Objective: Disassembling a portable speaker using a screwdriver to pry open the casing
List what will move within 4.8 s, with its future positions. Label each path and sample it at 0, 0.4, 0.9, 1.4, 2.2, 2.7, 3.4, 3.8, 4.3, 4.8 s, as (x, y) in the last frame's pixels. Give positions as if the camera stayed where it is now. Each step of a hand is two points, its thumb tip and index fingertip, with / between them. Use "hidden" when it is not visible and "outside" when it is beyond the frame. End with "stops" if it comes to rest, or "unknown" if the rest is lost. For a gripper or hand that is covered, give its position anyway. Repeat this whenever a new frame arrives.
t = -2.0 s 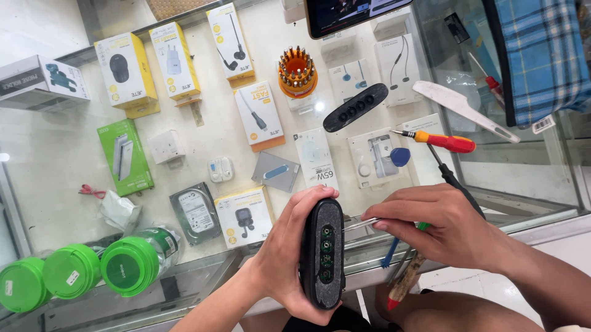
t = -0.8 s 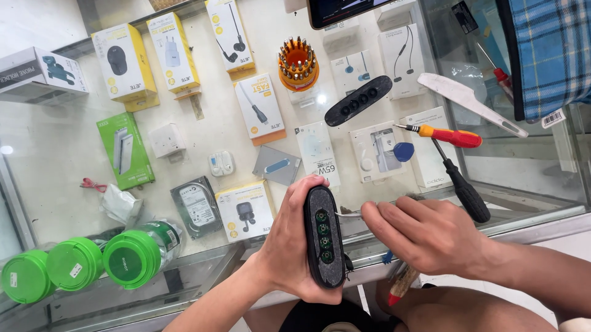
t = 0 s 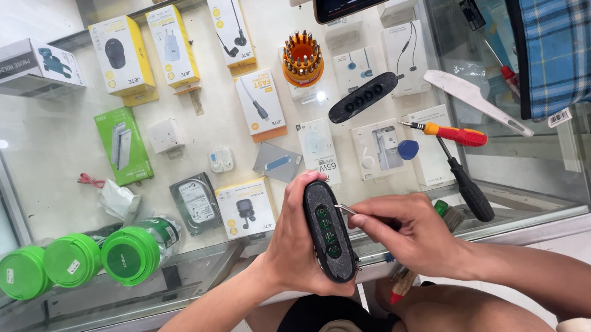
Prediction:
black oval portable speaker: (329, 231) (330, 249) (320, 249) (321, 253) (323, 256) (324, 258) (325, 247) (327, 251) stops
thin metal pry tool: (353, 212) (359, 234) (342, 229) (339, 232) (341, 233) (341, 233) (354, 228) (361, 233) stops
left hand: (358, 277)/(315, 179) (355, 301)/(317, 195) (347, 291)/(311, 193) (347, 293)/(313, 196) (351, 296)/(314, 197) (350, 298)/(315, 198) (348, 300)/(316, 191) (351, 302)/(321, 196) stops
right hand: (355, 220)/(348, 222) (365, 228)/(389, 260) (345, 226)/(372, 252) (344, 231)/(370, 256) (344, 230)/(375, 252) (344, 232)/(375, 252) (359, 226)/(363, 254) (365, 234)/(373, 259) (364, 238)/(376, 255) (361, 239)/(382, 254)

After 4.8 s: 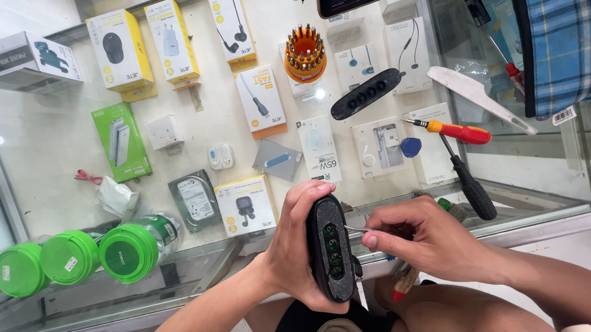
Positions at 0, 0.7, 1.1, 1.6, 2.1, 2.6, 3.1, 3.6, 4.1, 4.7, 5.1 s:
black oval portable speaker: (331, 248) (327, 261) (326, 252) (317, 251) (317, 265) (328, 239) (331, 241) (330, 239) (329, 236) (324, 219) (327, 221)
thin metal pry tool: (366, 231) (356, 235) (349, 227) (383, 233) (412, 235) (397, 226) (388, 240) (383, 248) (377, 254) (367, 238) (359, 242)
left hand: (353, 302)/(324, 193) (354, 307)/(322, 198) (354, 298)/(319, 193) (284, 297)/(368, 221) (282, 310)/(371, 242) (348, 294)/(329, 180) (354, 291)/(326, 186) (355, 288)/(325, 185) (355, 284)/(323, 183) (353, 256)/(314, 167) (354, 260)/(316, 171)
right hand: (362, 237)/(383, 253) (366, 235)/(366, 239) (357, 230)/(367, 248) (388, 234)/(403, 228) (421, 242)/(418, 211) (414, 236)/(392, 212) (402, 242)/(382, 222) (402, 253)/(388, 235) (396, 258)/(382, 241) (401, 244)/(369, 228) (383, 249)/(370, 238)

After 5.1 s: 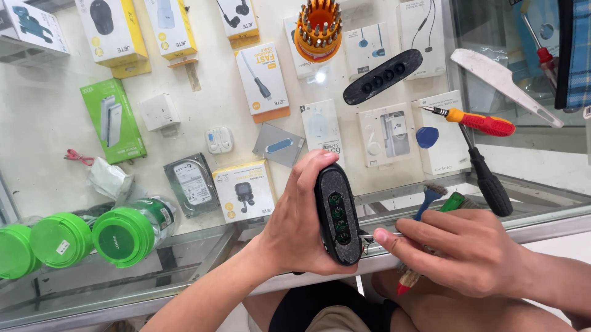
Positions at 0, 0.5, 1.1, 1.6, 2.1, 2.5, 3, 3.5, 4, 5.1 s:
black oval portable speaker: (338, 214) (336, 215) (334, 214) (325, 220) (326, 222) (325, 223) (325, 227) (321, 229) (320, 231) (314, 225)
thin metal pry tool: (373, 237) (363, 237) (369, 235) (356, 241) (354, 240) (350, 241) (344, 247) (344, 248) (347, 252) (359, 234)
left hand: (364, 255)/(329, 160) (364, 255)/(331, 161) (362, 266)/(326, 160) (355, 270)/(329, 164) (354, 269)/(329, 164) (349, 270)/(328, 165) (345, 276)/(332, 166) (338, 284)/(333, 168) (339, 284)/(331, 168) (348, 248)/(289, 178)
right hand: (398, 245)/(385, 233) (395, 250)/(375, 233) (380, 236)/(376, 232) (371, 242)/(372, 244) (365, 244)/(369, 248) (360, 245)/(366, 249) (356, 253)/(359, 254) (368, 254)/(355, 245) (366, 258)/(357, 248) (381, 234)/(365, 228)

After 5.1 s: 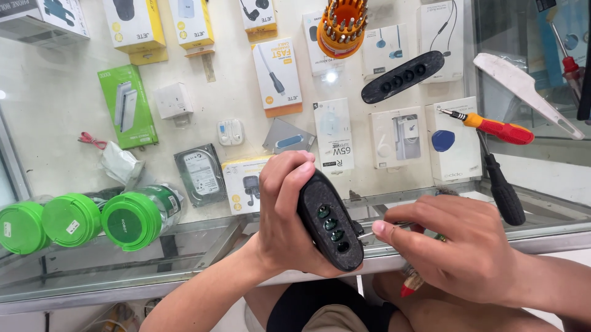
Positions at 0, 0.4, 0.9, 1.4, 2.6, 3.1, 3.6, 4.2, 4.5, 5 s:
black oval portable speaker: (330, 219) (331, 214) (332, 210) (330, 210) (328, 232) (325, 235) (324, 237) (345, 259) (350, 268) (351, 272)
thin metal pry tool: (373, 232) (365, 226) (361, 229) (356, 227) (348, 252) (349, 252) (351, 253) (386, 273) (374, 282) (370, 281)
left hand: (361, 245)/(309, 171) (355, 225)/(312, 167) (364, 234)/(314, 157) (363, 245)/(318, 153) (330, 293)/(355, 171) (328, 295)/(351, 171) (328, 296)/(348, 172) (334, 318)/(381, 206) (319, 327)/(399, 234) (322, 331)/(402, 234)
right hand: (395, 234)/(379, 227) (398, 232)/(374, 227) (378, 229)/(379, 236) (366, 227)/(368, 234) (379, 317)/(361, 244) (371, 260)/(358, 247) (367, 259)/(361, 248) (411, 288)/(391, 264) (391, 275)/(441, 295) (385, 277)/(419, 284)

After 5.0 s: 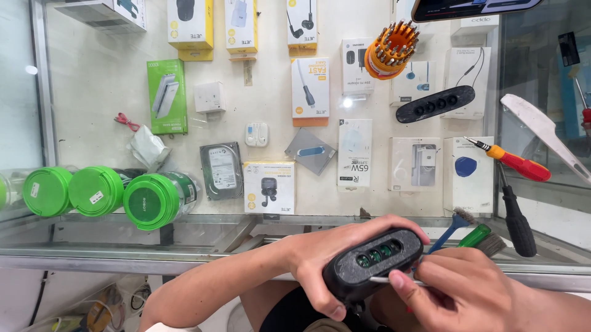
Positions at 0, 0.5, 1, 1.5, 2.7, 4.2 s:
black oval portable speaker: (373, 264) (374, 254) (368, 239) (365, 236) (370, 255) (372, 253)
thin metal pry tool: (385, 280) (383, 271) (376, 260) (377, 261) (385, 271) (402, 280)
left hand: (342, 312)/(423, 238) (352, 307)/(420, 223) (356, 293)/(406, 198) (358, 287)/(399, 188) (350, 309)/(416, 226) (359, 309)/(408, 209)
right hand: (400, 279)/(432, 288) (403, 282)/(392, 266) (389, 272)/(384, 257) (382, 269)/(383, 262) (401, 274)/(408, 274) (413, 282)/(419, 298)

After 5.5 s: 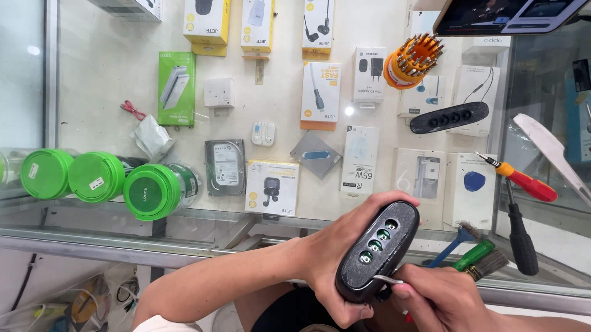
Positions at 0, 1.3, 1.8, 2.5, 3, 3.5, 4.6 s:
black oval portable speaker: (378, 251) (384, 273) (384, 263) (384, 258) (388, 261) (385, 252) (385, 239)
thin metal pry tool: (394, 281) (407, 293) (409, 282) (398, 284) (396, 287) (389, 280) (381, 259)
left hand: (367, 306)/(416, 203) (360, 322)/(430, 245) (366, 312)/(421, 236) (369, 311)/(421, 227) (371, 315)/(422, 230) (372, 303)/(420, 215) (377, 286)/(417, 201)
right hand: (402, 286)/(404, 301) (415, 300)/(433, 282) (406, 289)/(438, 277) (407, 293)/(436, 307) (404, 296)/(443, 307) (400, 288)/(425, 305) (388, 268)/(404, 296)

